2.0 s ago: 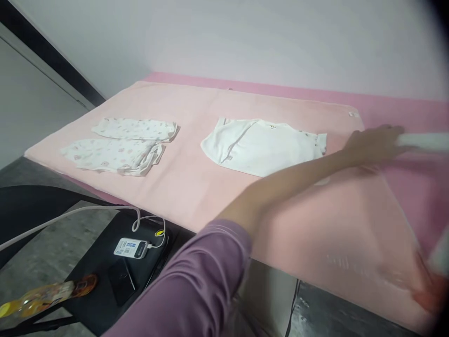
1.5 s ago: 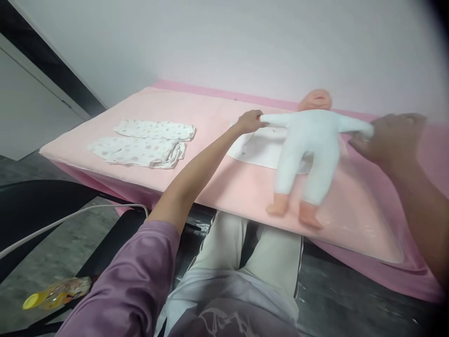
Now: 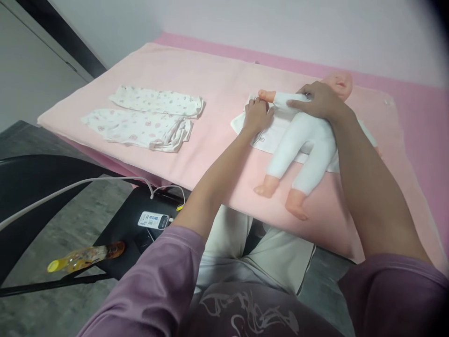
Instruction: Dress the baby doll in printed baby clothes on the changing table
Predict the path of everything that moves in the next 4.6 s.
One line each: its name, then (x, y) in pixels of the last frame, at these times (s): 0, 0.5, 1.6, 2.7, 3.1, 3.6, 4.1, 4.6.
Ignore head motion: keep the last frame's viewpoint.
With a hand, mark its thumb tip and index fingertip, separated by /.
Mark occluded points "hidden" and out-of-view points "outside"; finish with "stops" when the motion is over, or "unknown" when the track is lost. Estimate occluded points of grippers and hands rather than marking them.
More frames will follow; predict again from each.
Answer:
baby doll: (312, 129) (320, 130) (312, 129) (305, 125) (292, 122) (291, 124) (291, 123) (285, 121)
left hand: (273, 108)/(270, 108) (271, 96)/(269, 102) (271, 104)/(270, 97) (246, 101)/(249, 101) (243, 109)/(245, 97) (241, 107)/(243, 100) (275, 89)/(275, 76) (348, 120)/(339, 116)
right hand: (289, 105)/(296, 99) (293, 113)/(307, 106) (284, 114)/(298, 100) (327, 123)/(340, 118) (318, 115)/(327, 106) (317, 118)/(322, 107) (316, 134)/(315, 135) (314, 133)/(314, 138)

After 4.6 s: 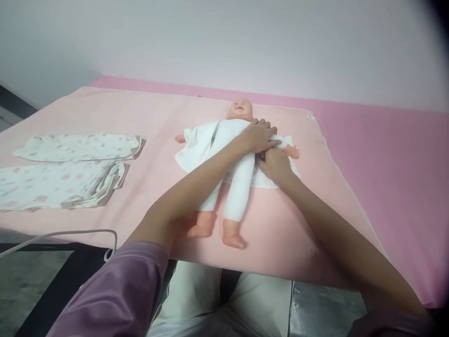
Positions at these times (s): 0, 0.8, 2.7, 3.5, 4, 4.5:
left hand: (279, 140)/(273, 136) (280, 134)/(265, 133) unknown
right hand: (258, 154)/(260, 158) (276, 143)/(280, 150) (281, 168)/(293, 174) (254, 185)/(261, 184) (271, 156)/(276, 142) (273, 156)/(276, 137)

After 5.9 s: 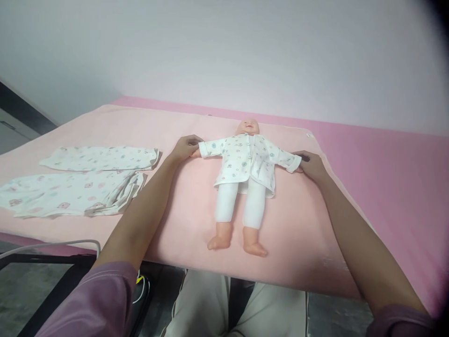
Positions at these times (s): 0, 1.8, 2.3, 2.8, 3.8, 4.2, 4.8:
left hand: (202, 147)/(203, 144) (207, 153)/(209, 147) (206, 159)/(202, 150) unknown

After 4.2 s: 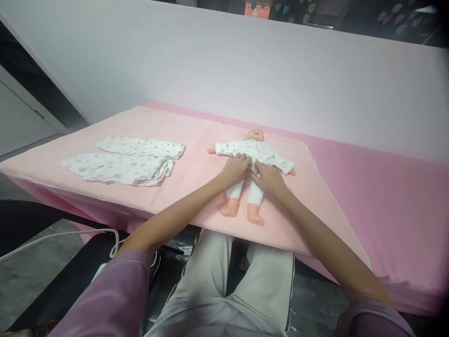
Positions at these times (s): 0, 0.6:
left hand: (247, 167)/(247, 165) (224, 148)/(220, 146)
right hand: (254, 171)/(257, 173) (289, 170)/(292, 164)

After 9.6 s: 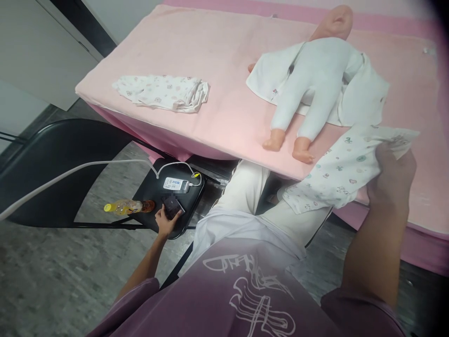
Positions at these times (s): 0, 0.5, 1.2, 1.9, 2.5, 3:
black smartphone: (173, 206) (173, 206) (192, 196) (220, 182) (242, 175) (249, 174)

